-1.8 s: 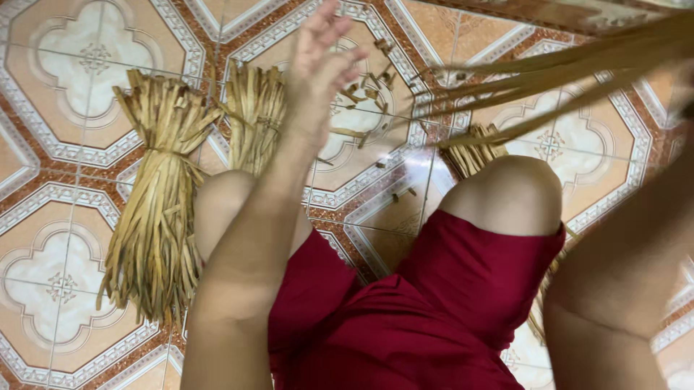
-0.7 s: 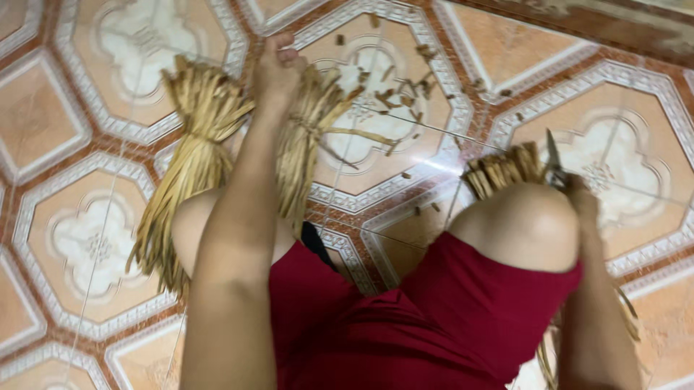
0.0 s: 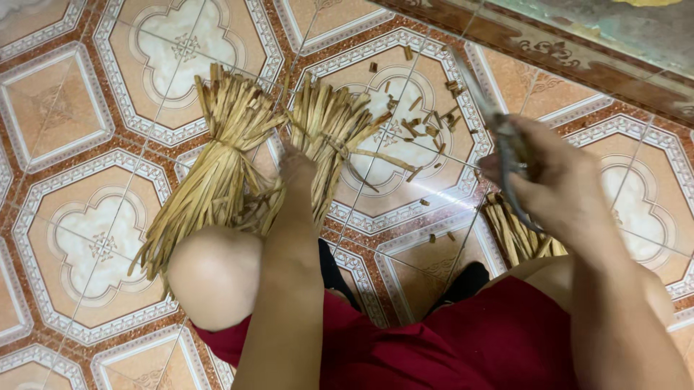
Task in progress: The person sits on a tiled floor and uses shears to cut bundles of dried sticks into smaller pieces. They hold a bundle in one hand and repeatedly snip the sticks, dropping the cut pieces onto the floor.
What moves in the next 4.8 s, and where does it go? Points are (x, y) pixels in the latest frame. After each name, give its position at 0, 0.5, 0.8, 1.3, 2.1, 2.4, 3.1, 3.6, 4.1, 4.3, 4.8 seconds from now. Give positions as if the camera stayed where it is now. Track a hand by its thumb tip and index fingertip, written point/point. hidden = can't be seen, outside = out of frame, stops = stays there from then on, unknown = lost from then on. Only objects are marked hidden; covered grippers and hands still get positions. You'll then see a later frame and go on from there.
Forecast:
metal shears: (500, 130) (508, 114) (512, 112) (513, 103) (501, 160) (508, 157) (517, 159) (580, 117) (582, 148) (612, 150) (622, 120)
bunch of dried sticks: (284, 173) (283, 157) (278, 109) (415, 78) (469, 151) (477, 153) (470, 157) (437, 126) (425, 142) (425, 149) (435, 148)
left hand: (307, 159)/(282, 142) (304, 158)/(288, 150) (284, 137)/(278, 133) (419, 110)/(410, 100) (403, 56)/(427, 59) (378, 35)/(388, 24) (495, 167)/(489, 113) (460, 146)/(454, 137) (436, 174)/(435, 148) (431, 180)/(438, 148) (458, 173)/(455, 162)
right hand: (504, 166)/(507, 118) (489, 146)/(510, 111) (495, 145)/(518, 108) (484, 133)/(492, 89) (456, 169)/(457, 143) (464, 152)/(471, 135) (479, 150)/(480, 134) (538, 124)/(554, 96) (550, 166)/(569, 107) (553, 171)/(578, 110) (554, 146)/(590, 111)

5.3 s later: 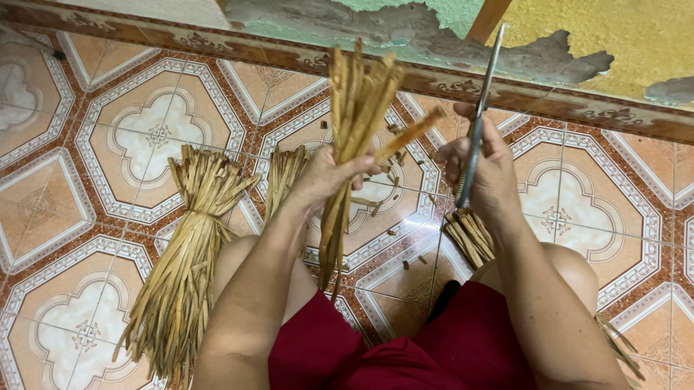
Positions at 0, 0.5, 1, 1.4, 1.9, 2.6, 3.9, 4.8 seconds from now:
metal shears: (478, 119) (450, 160) (441, 163) (465, 138) (483, 121) (496, 119) (474, 148) (447, 159)
bunch of dried sticks: (348, 157) (315, 146) (330, 147) (334, 152) (366, 173) (346, 159) (344, 160) (334, 152)
left hand: (371, 161)/(371, 156) (341, 143)/(339, 136) (355, 154)/(355, 147) (359, 159)/(360, 153) (387, 187)/(394, 180) (372, 164)/(375, 158) (366, 155)/(373, 162) (361, 143)/(362, 150)
right hand: (455, 141)/(462, 107) (440, 193)/(437, 149) (437, 189)/(433, 157) (449, 163)/(450, 139) (456, 153)/(479, 123) (467, 146)/(478, 110) (454, 170)/(462, 135) (434, 194)/(445, 147)

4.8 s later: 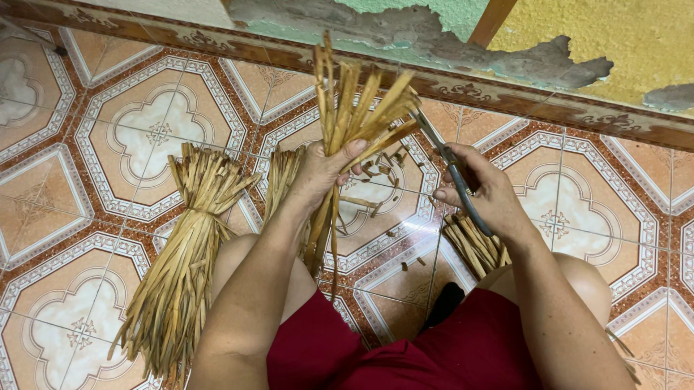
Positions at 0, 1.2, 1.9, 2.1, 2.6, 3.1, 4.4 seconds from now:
metal shears: (449, 160) (451, 161) (457, 160) (459, 160) (454, 162) (461, 161) (469, 158)
bunch of dried sticks: (336, 152) (356, 159) (352, 155) (352, 160) (353, 165) (360, 160) (360, 169)
left hand: (363, 144)/(364, 151) (379, 165)/(372, 167) (373, 156)/(370, 159) (372, 160)/(362, 164) (373, 165)/(367, 155) (375, 163)/(375, 155) (380, 190)/(377, 158)
right hand: (436, 195)/(447, 149) (438, 196)/(446, 156) (444, 190)/(449, 157) (445, 192)/(454, 150) (443, 191)/(451, 158) (446, 188)/(453, 156) (449, 181)/(459, 138)

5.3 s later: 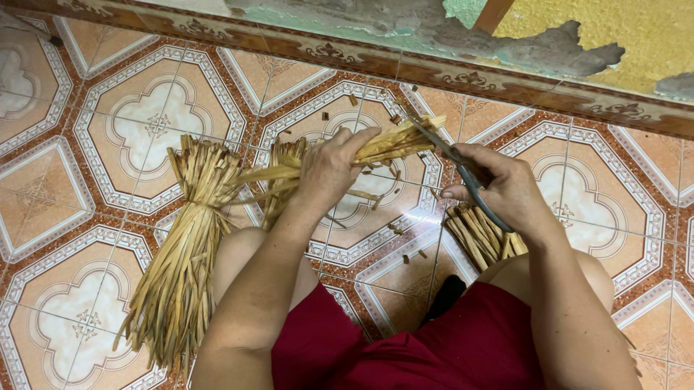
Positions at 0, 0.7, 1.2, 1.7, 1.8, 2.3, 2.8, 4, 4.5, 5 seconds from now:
metal shears: (457, 160) (459, 152) (500, 119) (411, 153) (418, 154) (446, 144) (417, 162) (407, 192) (449, 140) (471, 147)
bunch of dried sticks: (352, 157) (360, 165) (283, 107) (424, 209) (427, 208) (430, 167) (403, 163) (301, 132) (295, 145) (290, 148)
left hand: (366, 168)/(378, 132) (382, 182)/(380, 168) (305, 94)/(310, 92) (470, 262)/(476, 248) (471, 261)/(480, 258) (362, 163)/(402, 153) (382, 165)/(407, 155) (317, 119)/(333, 116) (305, 147)/(330, 153) (313, 148)/(320, 154)
right hand: (445, 195)/(452, 150) (447, 183)/(456, 136) (474, 147)/(466, 130) (409, 164)/(397, 163) (408, 176)/(410, 179) (416, 174)/(432, 137) (396, 188)/(410, 144) (408, 222)/(406, 184) (449, 165)/(437, 141) (455, 168)/(460, 136)

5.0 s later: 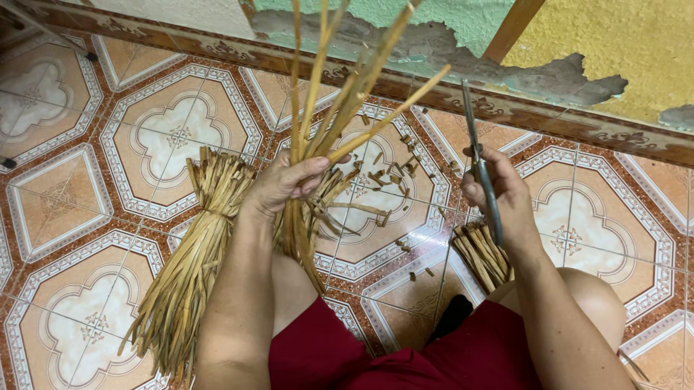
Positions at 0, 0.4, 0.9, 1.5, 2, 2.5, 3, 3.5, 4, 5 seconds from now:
metal shears: (479, 165) (481, 161) (496, 154) (483, 170) (466, 173) (472, 178) (451, 164) (426, 173) (488, 135) (411, 199)
bunch of dried sticks: (306, 160) (322, 171) (328, 180) (343, 195) (333, 184) (342, 183) (344, 157) (411, 173) (481, 128) (331, 184)
left hand: (328, 161)/(333, 167) (339, 184)/(330, 194) (343, 194)/(334, 201) (351, 214)/(334, 220) (350, 193)/(337, 203) (362, 191)/(347, 200) (367, 171)/(369, 174) (418, 211)/(419, 197) (401, 174)/(414, 204) (239, 96)/(245, 78)
right hand: (463, 185)/(469, 154) (470, 183)/(476, 147) (480, 179)/(484, 152) (481, 192)/(478, 161) (458, 207)/(467, 164) (459, 192)/(464, 163) (446, 174)/(440, 159) (397, 186)/(412, 154) (447, 145)/(469, 125) (401, 224)/(388, 210)

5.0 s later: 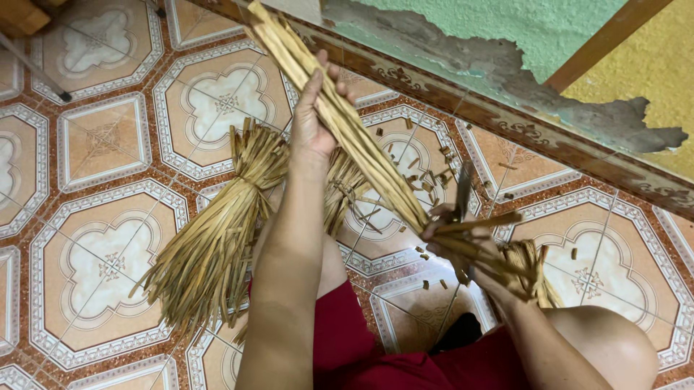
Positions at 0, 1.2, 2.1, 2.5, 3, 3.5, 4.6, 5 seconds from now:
metal shears: (460, 211) (514, 194) (533, 167) (552, 212) (567, 248) (547, 252) (563, 186) (486, 169)
bunch of dried sticks: (385, 179) (415, 179) (481, 194) outside (590, 331) hidden hidden hidden
left hand: (321, 74)/(328, 57) (429, 204)/(436, 183) (486, 228)/(483, 199) (443, 163)/(446, 128) (404, 156)/(409, 138) (342, 135)/(340, 127) (331, 179)/(307, 166) (325, 172)/(307, 159)
right hand: (444, 233)/(433, 217) (518, 213)/(525, 171) (486, 196)/(523, 160) (688, 243)/outside (549, 260)/(582, 243) (533, 264)/(554, 251) (563, 217)/(565, 173) (488, 188)/(490, 163)

